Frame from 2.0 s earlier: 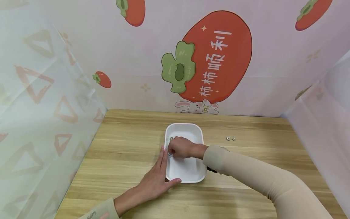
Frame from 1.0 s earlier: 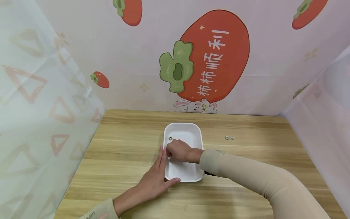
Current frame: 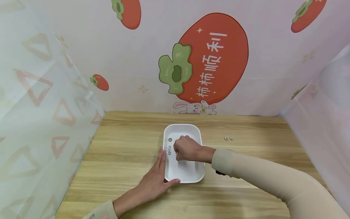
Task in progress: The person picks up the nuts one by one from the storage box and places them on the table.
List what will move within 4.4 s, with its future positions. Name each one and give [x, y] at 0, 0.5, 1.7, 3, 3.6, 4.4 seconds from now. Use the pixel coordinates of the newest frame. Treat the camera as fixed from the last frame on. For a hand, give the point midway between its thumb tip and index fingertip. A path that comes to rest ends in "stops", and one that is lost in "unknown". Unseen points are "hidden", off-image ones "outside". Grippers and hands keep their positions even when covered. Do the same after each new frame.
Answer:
small silver hex nut: hidden [184, 149] [221, 127] [240, 133] [237, 138] [235, 139]
right hand: [176, 156] [181, 152] [220, 129] [240, 134] [235, 138] [234, 140]

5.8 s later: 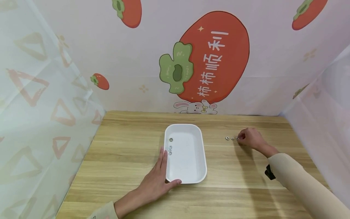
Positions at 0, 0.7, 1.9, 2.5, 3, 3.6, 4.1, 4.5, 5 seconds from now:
right hand: [237, 140] [228, 135] [183, 140] [174, 147] [171, 154] [169, 155] [168, 157] [170, 159] [173, 158]

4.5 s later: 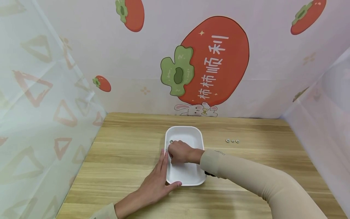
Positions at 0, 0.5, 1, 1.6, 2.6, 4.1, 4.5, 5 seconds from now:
small silver hex nut: [172, 156] [176, 154] [180, 151] [189, 143] [214, 129] [219, 139] stops
right hand: [171, 161] [173, 160] [178, 154] [187, 145] [212, 132] [218, 140] stops

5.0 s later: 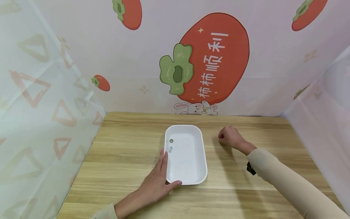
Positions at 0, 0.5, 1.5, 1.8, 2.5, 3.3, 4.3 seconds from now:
right hand: [218, 140] [218, 140] [207, 135] [200, 137] [182, 146] [173, 151] [169, 153]

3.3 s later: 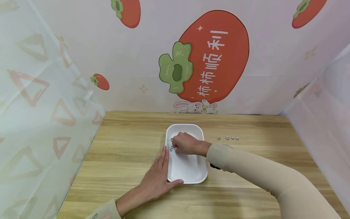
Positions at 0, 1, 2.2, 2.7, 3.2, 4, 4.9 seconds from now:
small silver hex nut: [171, 150] hidden hidden hidden [189, 138] [213, 134] [222, 141]
right hand: [172, 150] [169, 152] [173, 151] [177, 147] [186, 141] [212, 137] [221, 142]

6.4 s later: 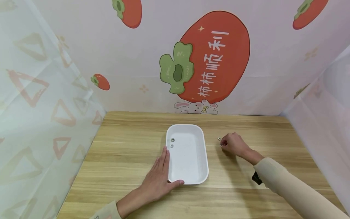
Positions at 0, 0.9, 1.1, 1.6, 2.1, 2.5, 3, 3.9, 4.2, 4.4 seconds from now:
right hand: [220, 147] [221, 146] [221, 146] [220, 142] [212, 137] [201, 136] [188, 136] [174, 141] [173, 144] [173, 145]

